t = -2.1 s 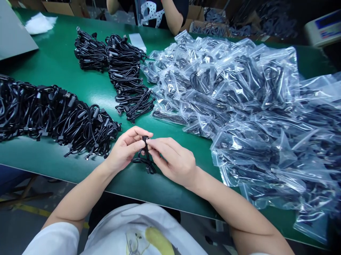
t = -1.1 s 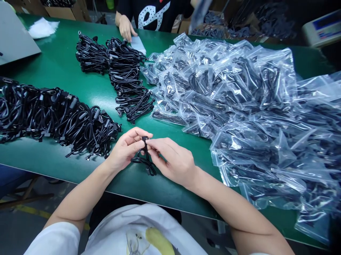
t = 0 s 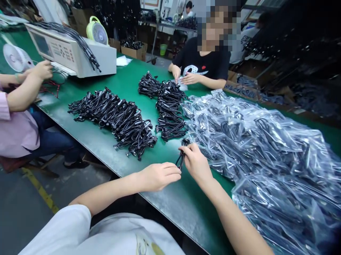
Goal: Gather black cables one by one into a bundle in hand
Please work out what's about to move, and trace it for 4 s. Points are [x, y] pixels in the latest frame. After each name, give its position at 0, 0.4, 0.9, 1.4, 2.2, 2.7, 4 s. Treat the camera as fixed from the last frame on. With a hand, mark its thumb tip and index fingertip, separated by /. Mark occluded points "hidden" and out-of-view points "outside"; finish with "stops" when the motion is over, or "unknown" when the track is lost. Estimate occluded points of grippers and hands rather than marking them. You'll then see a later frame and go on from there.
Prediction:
coiled black cable: [182, 154] [175, 119] hidden hidden hidden hidden hidden
coiled black cable: hidden hidden [159, 122] [190, 161] [186, 164] [188, 172] [189, 168]
left hand: [172, 177]/[179, 177] [128, 132]/[126, 119] [154, 132]/[156, 128] [189, 161]/[189, 152] [185, 160]/[183, 153] [185, 162]/[186, 158] [182, 181]/[181, 173]
right hand: [185, 152]/[177, 149] [181, 118]/[173, 117] [167, 155]/[167, 145] unknown

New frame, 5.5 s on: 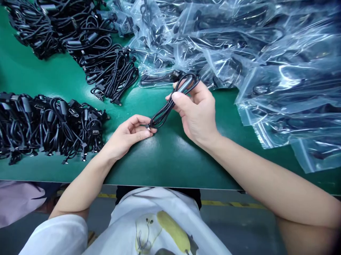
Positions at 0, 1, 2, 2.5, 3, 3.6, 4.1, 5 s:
coiled black cable: [172, 102] [166, 119] [178, 129] [192, 115] [191, 116] [188, 120] [179, 126] [162, 133]
coiled black cable: hidden hidden [86, 148] [148, 139] [150, 141] [148, 141] [126, 135] [121, 137]
left hand: [153, 130]/[151, 124] [159, 139]/[159, 137] [95, 143]/[92, 141] [170, 142]/[163, 138] [170, 142]/[160, 144] [168, 141]/[159, 139] [143, 123]/[138, 127] [140, 130]/[141, 127]
right hand: [170, 91]/[175, 88] [159, 100]/[161, 102] [162, 92]/[165, 120] [186, 82]/[179, 104] [186, 83]/[182, 105] [183, 85]/[182, 104] [156, 120]/[156, 129] [159, 111]/[154, 131]

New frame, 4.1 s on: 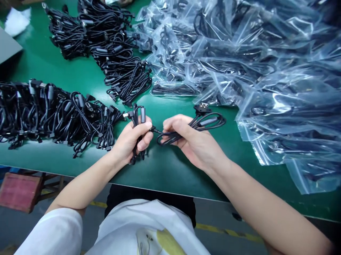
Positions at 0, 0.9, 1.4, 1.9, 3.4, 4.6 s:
coiled black cable: [189, 127] [172, 133] [173, 133] [190, 129] [184, 130] [247, 228]
coiled black cable: [137, 131] [135, 131] [135, 132] [139, 132] [141, 134] [164, 145]
left hand: [156, 122]/[148, 126] [155, 125]/[153, 125] [157, 126]/[153, 126] [161, 135]/[156, 136] [164, 143]/[156, 144] [176, 152]/[170, 143]
right hand: [171, 118]/[168, 128] [170, 114]/[163, 132] [169, 115]/[162, 132] [161, 130]/[160, 130] [156, 133]/[161, 134] [237, 226]/[227, 219]

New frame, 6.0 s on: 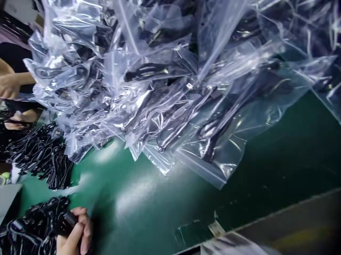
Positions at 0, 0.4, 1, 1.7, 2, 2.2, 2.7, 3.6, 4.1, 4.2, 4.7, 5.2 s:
coiled black cable: [69, 224] [72, 228] [67, 232] [67, 230] [64, 226] [62, 227] [64, 221] [61, 193] [65, 191] [64, 190] [61, 195] [59, 203]
left hand: [84, 213]/[84, 209] [81, 216]/[83, 208] [69, 224]/[84, 207] [69, 236]/[78, 210] [66, 234]/[79, 206] [62, 238]/[74, 213] [60, 232]/[76, 208] [69, 221]/[80, 211] [65, 224]/[77, 215] [60, 224]/[75, 215] [53, 220]/[72, 210] [59, 215]/[69, 201]

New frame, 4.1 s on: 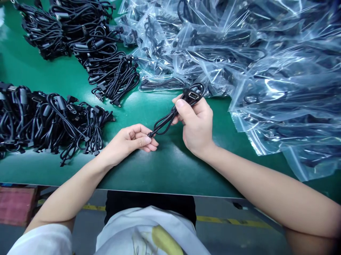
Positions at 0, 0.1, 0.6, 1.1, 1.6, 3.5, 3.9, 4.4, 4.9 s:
coiled black cable: [178, 110] [179, 109] [169, 110] [162, 117] [153, 143] hidden [163, 132] [163, 132] [169, 130]
coiled black cable: hidden hidden hidden hidden hidden hidden [87, 129] [102, 128] [141, 119]
left hand: [156, 139]/[152, 137] [155, 137]/[152, 136] [153, 129]/[143, 130] [148, 127]/[144, 120] [144, 133]/[143, 124] unknown
right hand: [177, 96]/[176, 103] [176, 96]/[176, 103] [170, 105]/[167, 104] [154, 121]/[156, 116] [144, 137]/[143, 136] unknown

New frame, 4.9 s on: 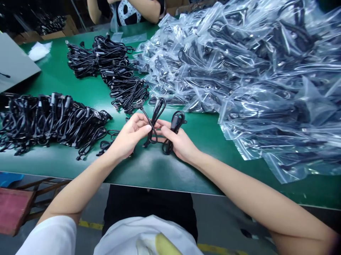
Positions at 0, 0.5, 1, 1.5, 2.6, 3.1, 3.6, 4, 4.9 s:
coiled black cable: [173, 132] [168, 139] [165, 138] [165, 138] [168, 137] [168, 140] [166, 144] [174, 129] [191, 121]
coiled black cable: [153, 122] [153, 131] [150, 130] [150, 130] [158, 132] [157, 139] [155, 143] [164, 128] [179, 120]
left hand: [154, 125]/[148, 123] [149, 121]/[145, 123] [151, 125]/[144, 126] [150, 124]/[145, 124] [142, 117]/[143, 118] [145, 121]/[145, 123] [147, 126]/[146, 124] [147, 120]/[147, 119] [161, 147]/[157, 147]
right hand: [158, 128]/[151, 123] [151, 142]/[152, 146] [151, 143]/[156, 149] [150, 143]/[153, 148] [153, 137]/[149, 138] [153, 143]/[147, 145] [150, 148]/[147, 148] [162, 127]/[160, 124] [173, 121]/[174, 119]

